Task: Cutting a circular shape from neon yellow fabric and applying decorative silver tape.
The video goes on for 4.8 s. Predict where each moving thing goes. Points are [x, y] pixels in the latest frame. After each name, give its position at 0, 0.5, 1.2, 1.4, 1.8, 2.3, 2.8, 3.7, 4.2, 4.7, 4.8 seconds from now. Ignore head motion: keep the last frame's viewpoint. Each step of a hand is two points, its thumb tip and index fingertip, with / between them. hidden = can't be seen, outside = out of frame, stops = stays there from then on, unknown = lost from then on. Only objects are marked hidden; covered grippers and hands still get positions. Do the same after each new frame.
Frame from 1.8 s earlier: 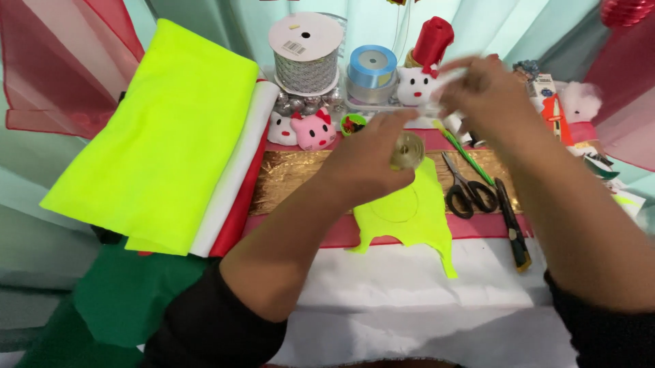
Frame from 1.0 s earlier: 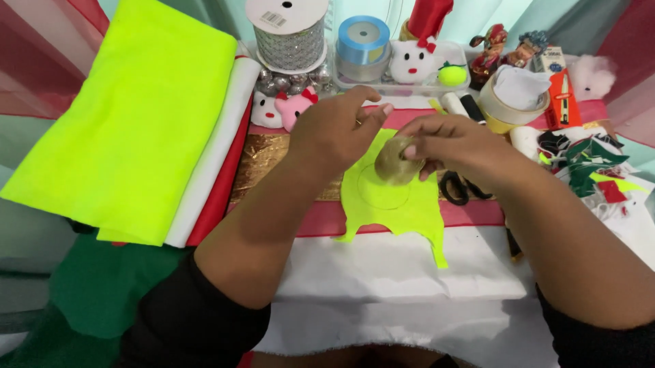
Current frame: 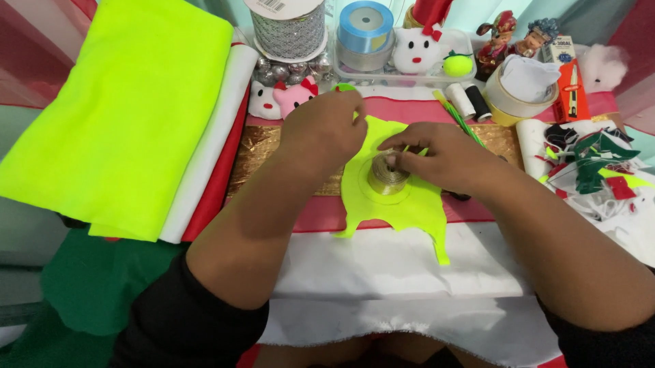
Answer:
gold ribbon roll: [388, 173] [389, 173] [403, 123] [394, 126] [394, 123] [410, 113] [487, 93] [388, 187] stops
neon yellow fabric piece with drawn circle: [392, 192] [393, 190] [405, 92] [381, 85] [389, 92] [394, 83] [418, 197] [387, 208] stops
left hand: [363, 113]/[362, 110] [357, 158]/[344, 138] [384, 101]/[357, 54] [396, 81]/[398, 98] [357, 87]/[399, 73] [360, 78]/[395, 64] [406, 157]/[420, 156] [355, 155]/[354, 147] stops
right hand: [393, 154]/[384, 142] [407, 141]/[405, 138] [405, 138]/[406, 105] [410, 136]/[415, 93] [388, 160]/[407, 104] [410, 140]/[436, 91] [498, 118]/[543, 51] [415, 205]/[375, 178] [411, 204]/[373, 178] stops

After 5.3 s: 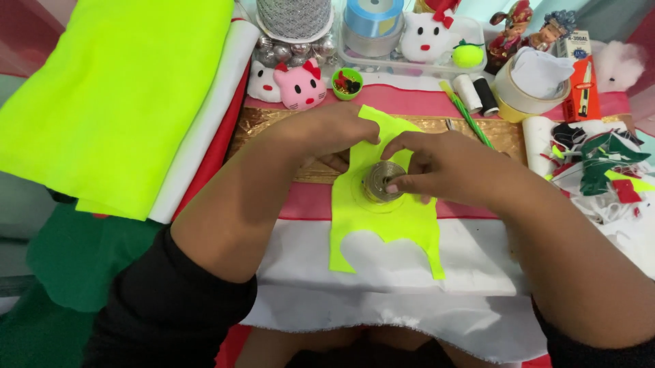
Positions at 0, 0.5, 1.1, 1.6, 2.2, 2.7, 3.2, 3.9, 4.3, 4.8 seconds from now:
gold ribbon roll: [385, 182] [408, 104] [412, 91] [422, 97] [423, 92] [422, 91] [418, 129] [431, 131] outside [464, 11]
neon yellow fabric piece with drawn circle: [384, 202] [405, 67] [407, 53] [413, 58] [417, 53] [415, 54] [385, 131] [407, 171] [403, 171] [402, 168]
left hand: [378, 135]/[363, 116] [394, 62]/[408, 62] [366, 34]/[372, 34] [372, 40]/[388, 39] [380, 42]/[401, 42] [421, 105]/[402, 41] [421, 115]/[409, 88] [377, 125]/[393, 110] [343, 138]/[357, 82] [345, 133]/[371, 79]
right hand: [393, 186]/[386, 165] [412, 133]/[433, 86] [423, 106]/[445, 87] [434, 106]/[455, 94] [431, 103]/[458, 92] [425, 108]/[450, 94] [387, 161]/[405, 98] [418, 151]/[412, 109] [469, 20]/outside [462, 0]/outside

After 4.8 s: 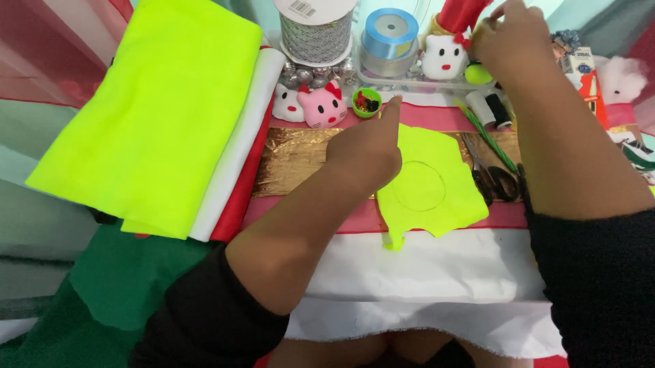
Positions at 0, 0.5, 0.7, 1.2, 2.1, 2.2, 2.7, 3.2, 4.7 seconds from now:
neon yellow fabric piece with drawn circle: [428, 184] [424, 185] [422, 184] [432, 186] [450, 194] [451, 194] [440, 204] [444, 193] [449, 194]
blue ribbon roll: [390, 32] [383, 29] [387, 29] [462, 91] [440, 117] [450, 117] stops
silver ribbon tape roll: [389, 60] [389, 60] [389, 60] [389, 60] [389, 60] [389, 60] [389, 60] [387, 49] [457, 149]
left hand: [373, 152]/[394, 100] [375, 161]/[385, 110] [375, 158]/[387, 108] [383, 161]/[420, 107] [394, 185]/[394, 160] [388, 180]/[388, 164] [369, 172]/[366, 159] [369, 172]/[372, 175] [390, 121]/[410, 119]
right hand: [476, 25]/[489, 21] [368, 44]/outside [372, 35]/outside [460, 103]/[477, 40] [446, 121]/[457, 117] [448, 144]/[454, 140] [401, 183]/[428, 176] [374, 88]/[386, 18] [457, 182]/[453, 112]

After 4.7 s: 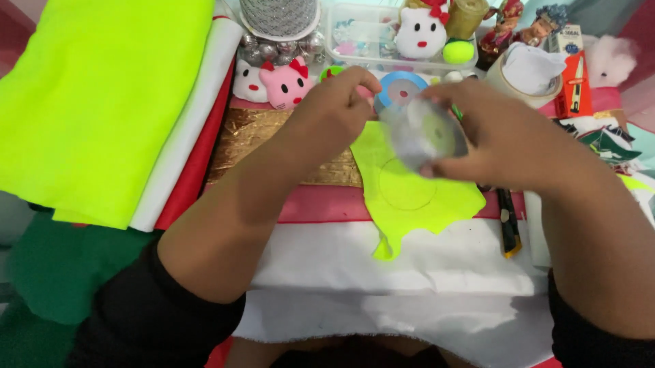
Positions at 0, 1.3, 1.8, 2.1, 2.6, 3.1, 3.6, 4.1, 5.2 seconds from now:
silver ribbon tape roll: [425, 136] [446, 96] [431, 96] [415, 105] [417, 90] [409, 88] [384, 76] [373, 79] [391, 74]
left hand: [355, 103]/[378, 102] [406, 95]/[374, 101] [399, 91]/[395, 59] [394, 80]/[391, 53] [417, 98]/[406, 49] [412, 98]/[403, 36] [372, 67]/[384, 23] [363, 54]/[375, 35] [397, 90]/[384, 36]
right hand: [424, 172]/[425, 95] [435, 137]/[450, 50] [419, 145]/[446, 48] [410, 157]/[435, 52] [433, 124]/[452, 73] [414, 132]/[423, 82] [443, 111]/[460, 85] [426, 134]/[428, 129] [443, 138]/[445, 141]

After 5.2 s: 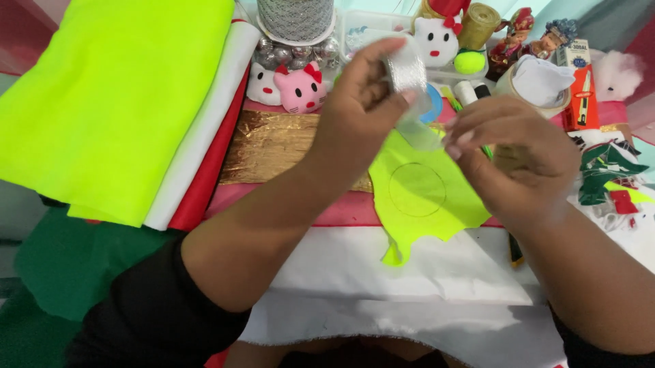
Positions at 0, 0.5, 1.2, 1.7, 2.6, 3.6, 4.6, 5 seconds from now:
silver ribbon tape roll: [407, 80] [342, 31] [421, 129] [427, 142] [415, 106] [407, 100] [420, 64] [427, 51]
left hand: [413, 95]/[402, 43] outside [410, 105]/[443, 58] [443, 130]/[459, 79] [438, 118]/[445, 64] [379, 59]/[413, 29] [409, 67]/[426, 31] [418, 103]/[454, 80]
right hand: [459, 144]/[461, 147] [429, 152]/[412, 153] [448, 128]/[459, 60] [508, 66]/[494, 55] [467, 85]/[459, 75] [432, 117]/[451, 138] [414, 155]/[393, 152] [440, 146]/[411, 151]

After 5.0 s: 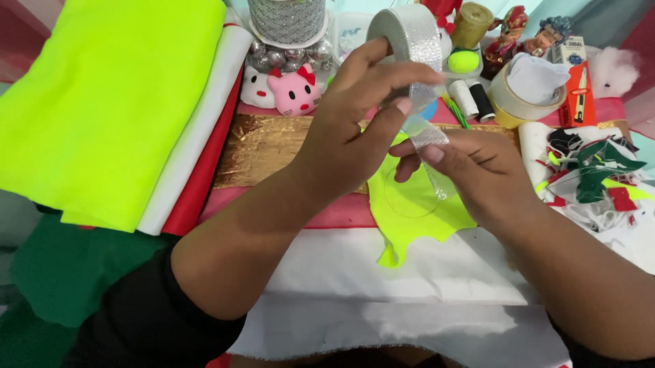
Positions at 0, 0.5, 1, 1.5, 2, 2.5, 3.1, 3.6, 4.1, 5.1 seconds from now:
silver ribbon tape roll: [407, 53] [409, 51] [422, 64] [428, 75] [413, 74] [407, 80] [406, 97] [409, 88] [408, 101] [418, 101]
left hand: [401, 106]/[435, 82] [426, 127]/[438, 120] [438, 141]/[440, 146] [438, 155]/[444, 160] [437, 138]/[437, 129] [413, 103]/[413, 101] [413, 98]/[393, 30] [416, 109]/[436, 85] [408, 124]/[434, 83] [420, 128]/[439, 75]
right hand: [425, 148]/[397, 153] [456, 140]/[434, 156] [459, 108]/[479, 95] [453, 111]/[460, 114] [491, 104]/[497, 94] [488, 87]/[487, 89] [480, 99]/[479, 96] [502, 102]/[511, 98] [578, 67]/[570, 49] [440, 135]/[442, 135]

